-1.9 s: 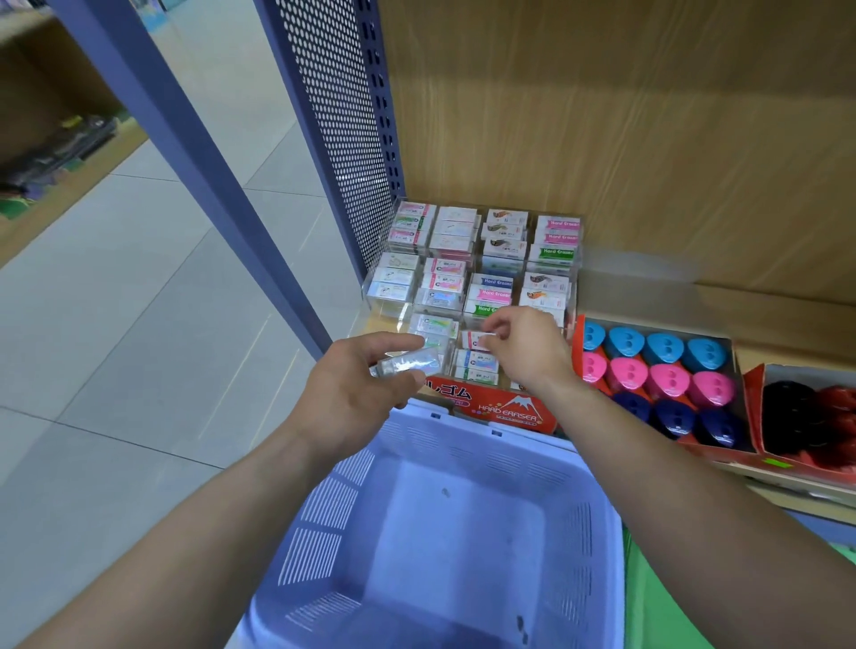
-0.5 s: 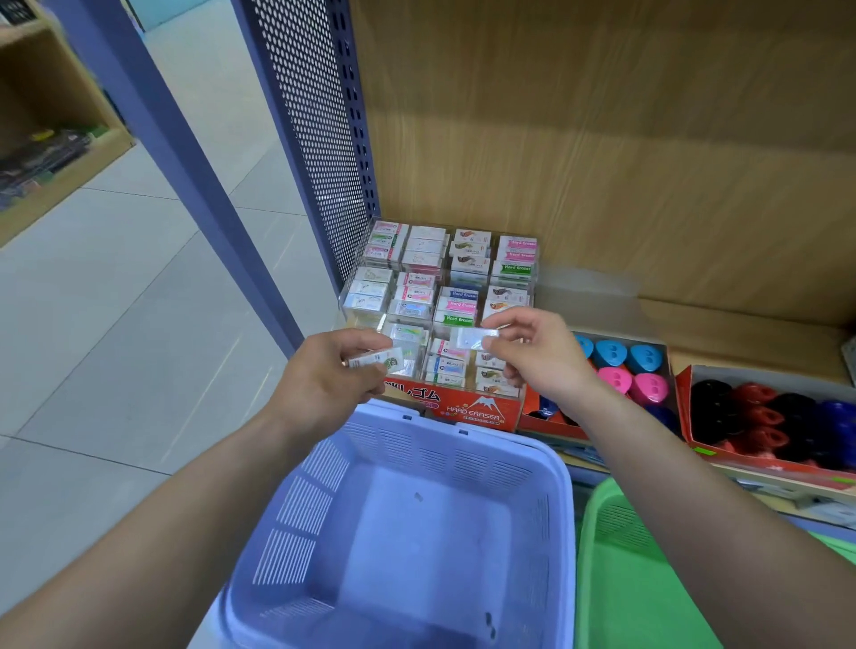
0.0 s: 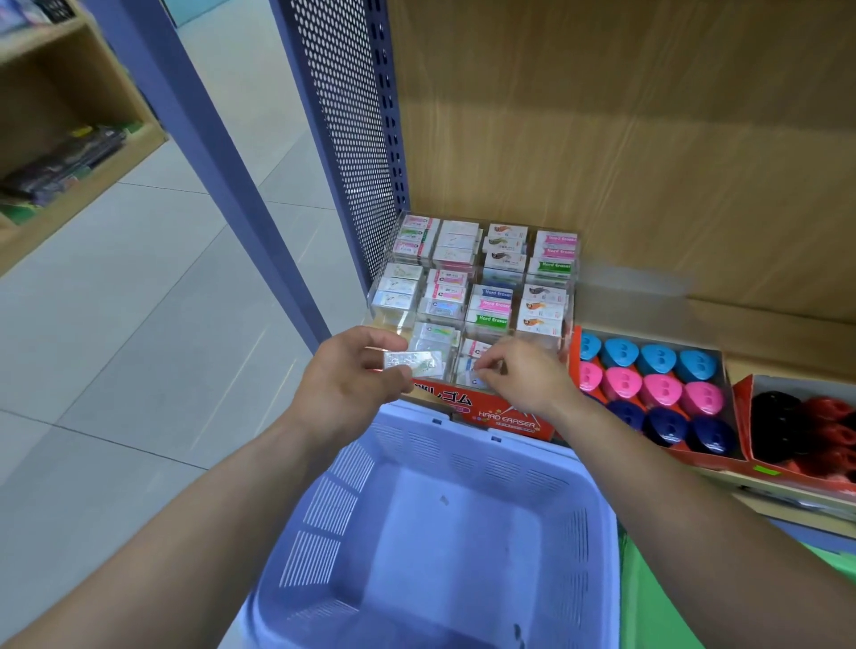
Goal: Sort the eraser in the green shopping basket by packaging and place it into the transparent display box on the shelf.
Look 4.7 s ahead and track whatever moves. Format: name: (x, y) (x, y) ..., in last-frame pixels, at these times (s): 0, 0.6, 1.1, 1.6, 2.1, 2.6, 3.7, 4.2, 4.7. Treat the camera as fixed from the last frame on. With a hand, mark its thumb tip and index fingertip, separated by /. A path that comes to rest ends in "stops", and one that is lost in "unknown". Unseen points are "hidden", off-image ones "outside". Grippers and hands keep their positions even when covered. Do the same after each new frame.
green shopping basket: (722, 622) (722, 622) (722, 622) (722, 622) (722, 622) (722, 622) (722, 622) (722, 622) outside
white eraser with green picture: (413, 363) (444, 359) (458, 389) (533, 361) (528, 365) (533, 366) (533, 366) (533, 366) hidden
left hand: (408, 368)/(404, 350) (444, 375)/(427, 362) (463, 398)/(462, 370) (457, 382)/(453, 370) (488, 408)/(482, 392) outside/(680, 599) outside/(630, 615) outside outside
right hand: (480, 367)/(475, 372) (455, 374)/(453, 348) (476, 408)/(472, 390) (546, 353)/(542, 351) (547, 366)/(541, 360) outside/(771, 630) outside outside outside

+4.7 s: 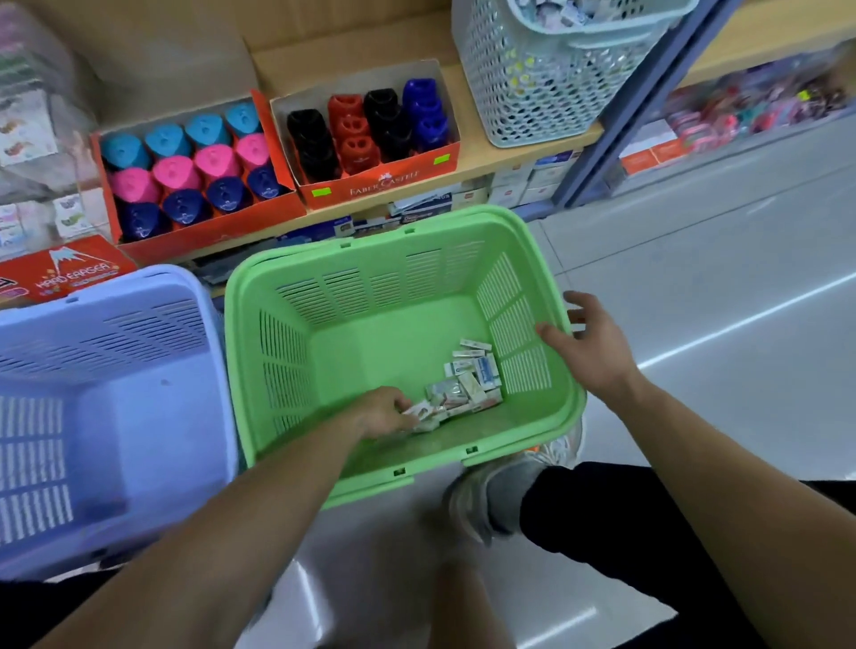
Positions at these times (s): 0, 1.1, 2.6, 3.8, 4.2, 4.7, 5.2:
green shopping basket: (399, 351) (387, 355) (380, 359) (408, 362) stops
bunch of wrapped erasers: (464, 384) (467, 384) (475, 374) (410, 317) (287, 322) (182, 301) (182, 279)
blue-labelled eraser: hidden hidden hidden (434, 325) (317, 318) (279, 272) (220, 279)
left hand: (415, 423)/(408, 413) (458, 419)/(441, 400) (484, 369)/(461, 331) (432, 343)/(410, 322) (316, 365)/(309, 320) (194, 315)/(194, 280) (183, 260)/(206, 254)
right hand: (539, 321)/(561, 298) (542, 319)/(544, 333) (540, 319)/(546, 335) (538, 305)/(561, 280) (311, 304)/(297, 270) (283, 257)/(257, 260) (217, 287)/(222, 260)

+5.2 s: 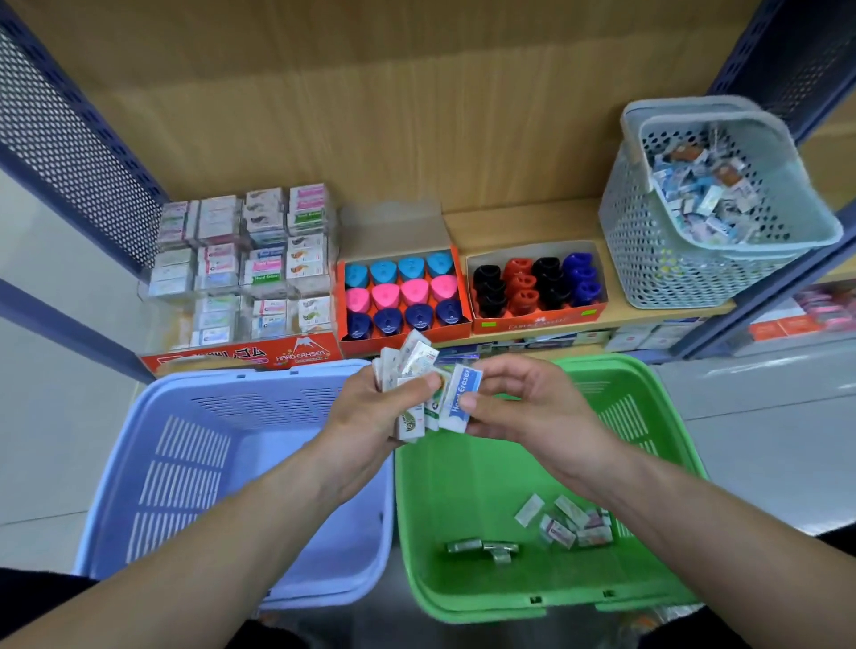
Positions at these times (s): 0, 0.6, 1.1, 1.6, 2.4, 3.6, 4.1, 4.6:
bunch of wrapped erasers: (408, 384) (420, 385) (450, 417) (427, 413) (443, 412) (432, 396) (403, 394) (325, 393)
blue-labelled eraser: (460, 397) (473, 392) (505, 371) (539, 338) (499, 377) (479, 388) (460, 390) (411, 390)
white sleeved eraser: hidden (433, 367) (471, 398) (493, 355) (458, 413) hidden hidden hidden
white eraser with green stripe: hidden hidden hidden hidden hidden (459, 407) (430, 406) (356, 403)
left hand: (439, 380)/(436, 371) (451, 387)/(446, 372) (481, 437)/(473, 410) (459, 403)/(455, 393) (476, 412)/(474, 393) (461, 388)/(463, 377) (446, 397)/(427, 381) (364, 391)/(340, 382)
right hand: (461, 404)/(461, 383) (468, 390)/(464, 378) (479, 376)/(479, 365) (508, 349)/(508, 334) (472, 379)/(470, 374) (462, 398)/(468, 377) (449, 390)/(444, 385) (415, 384)/(413, 365)

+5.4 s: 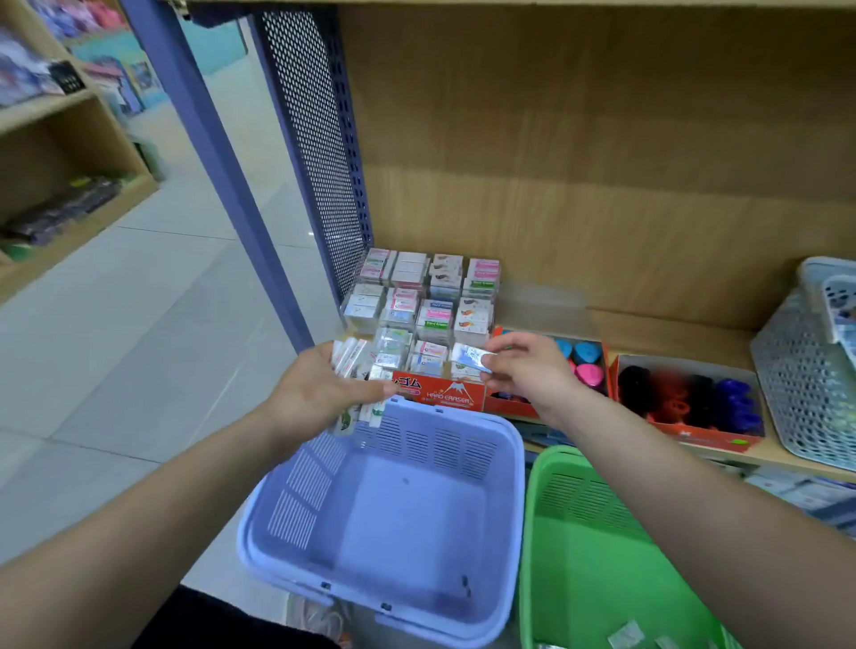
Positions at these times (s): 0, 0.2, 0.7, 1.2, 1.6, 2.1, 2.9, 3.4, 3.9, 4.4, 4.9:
bunch of wrapped erasers: (356, 379) (351, 356) (334, 319) (356, 313) (386, 315) (393, 316) (360, 338) (348, 339) (372, 330) (373, 325) (373, 332)
blue-labelled eraser: (472, 357) (458, 323) (435, 298) stops
white eraser with green stripe: (377, 397) (371, 370) (358, 330) (378, 319) (409, 319) (425, 326) (473, 319) (429, 353) stops
white eraser with dark picture: hidden hidden hidden hidden hidden hidden hidden hidden (389, 339) (417, 331) (458, 327)
white eraser with green picture: hidden hidden hidden (355, 342) (385, 343) (393, 346) (359, 366) (348, 369) (369, 360) (377, 352) (373, 361)
left hand: (397, 391)/(385, 370) (386, 361)/(375, 351) (367, 318)/(357, 314) (386, 310)/(382, 299) (425, 308)/(414, 295) (426, 311)/(415, 297) (393, 336)/(387, 323) (380, 338)/(371, 332) (403, 330)/(402, 315) (404, 320)/(406, 306) (404, 331)/(398, 318)
right hand: (483, 362)/(486, 352) (469, 326)/(468, 317) (440, 293)/(447, 291) (417, 301)/(404, 287) (413, 333)/(416, 298) (421, 333)/(426, 310) (481, 325)/(486, 320) (430, 349)/(428, 348) (411, 323)/(397, 313) (424, 328)/(424, 312) (451, 318)/(445, 304)

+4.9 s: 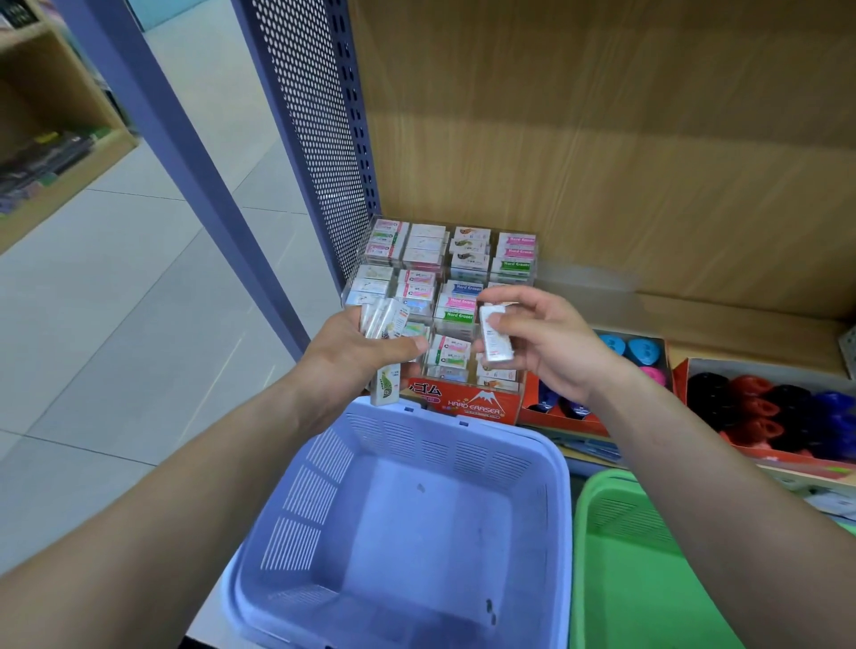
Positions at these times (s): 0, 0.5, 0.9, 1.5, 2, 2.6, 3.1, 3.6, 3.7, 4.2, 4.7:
bunch of wrapped erasers: (384, 343) (393, 347) (398, 346) (409, 333) (404, 336) (400, 352) (406, 349) (422, 350) (427, 351) (416, 349) (406, 344)
white eraser with dark picture: (496, 333) (496, 359) (492, 356) hidden hidden hidden hidden hidden hidden hidden hidden
white eraser with green picture: (385, 383) (392, 386) (396, 384) (416, 364) (429, 361) (517, 358) (492, 358) stops
white eraser with feather picture: hidden hidden hidden hidden hidden hidden hidden hidden (445, 338) (466, 338) (509, 338)
white eraser with dark leaf picture: hidden hidden hidden hidden (401, 376) (391, 398) (398, 395) (408, 397) (412, 400) (409, 393) (395, 391)
left hand: (427, 343)/(417, 322) (431, 350)/(420, 335) (435, 347)/(424, 331) (441, 320)/(436, 308) (443, 318)/(433, 314) (422, 347)/(412, 348) (431, 345)/(427, 342) (450, 350)/(443, 348) (458, 355)/(448, 355) (452, 353)/(444, 338) (428, 350)/(422, 341)
right hand: (487, 322)/(479, 302) (503, 352)/(506, 350) (503, 359)/(499, 357) (447, 355)/(446, 346) (414, 379)/(436, 356) (521, 349)/(530, 344) (505, 353)/(502, 356) (482, 327)/(469, 322) (462, 325)/(449, 319) (479, 337)/(472, 324) (520, 336)/(519, 328)

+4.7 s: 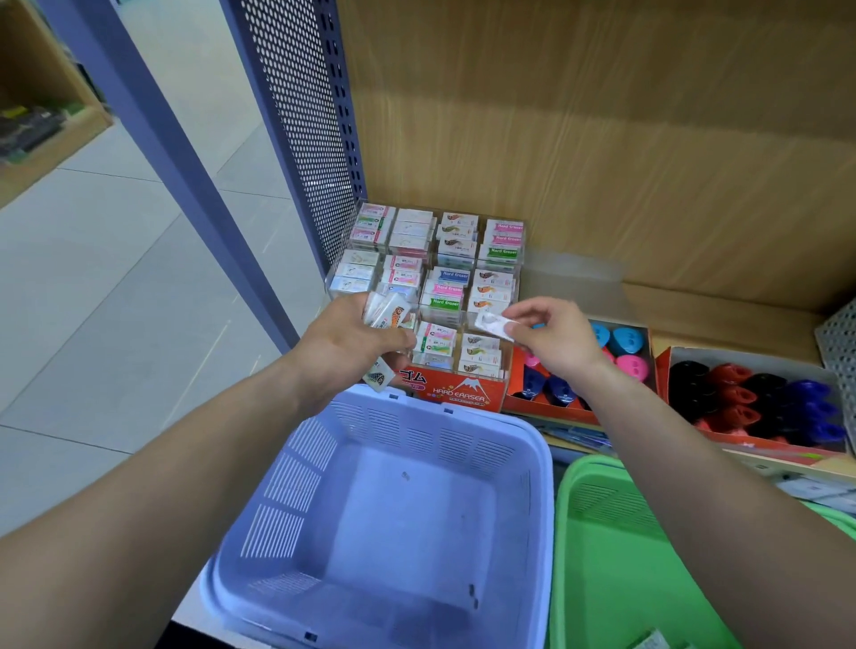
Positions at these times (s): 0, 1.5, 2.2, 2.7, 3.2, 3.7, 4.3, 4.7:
bunch of wrapped erasers: (389, 329) (390, 326) (405, 340) (388, 335) (391, 334) (403, 320) (413, 317) (401, 323)
white eraser with feather picture: (495, 325) (481, 343) hidden hidden hidden hidden hidden hidden
white eraser with orange picture: hidden hidden (444, 312) (497, 332) (478, 344) stops
white eraser with dark leaf picture: (379, 376) (382, 372) (395, 385) (379, 379) (390, 368) (405, 358) (446, 340) (512, 345)
left hand: (412, 335)/(406, 326) (411, 336)/(410, 322) (445, 340)/(438, 335) (420, 335)/(415, 333) (412, 317)/(414, 317) (422, 300)/(427, 303) (430, 309)/(434, 319) (413, 330)/(422, 335)
right hand: (506, 323)/(505, 315) (487, 349)/(472, 322) (455, 307)/(453, 306) (498, 338)/(501, 324) (487, 352)/(479, 352) (395, 378)/(410, 348) (436, 351)/(449, 329) (504, 336)/(510, 320)

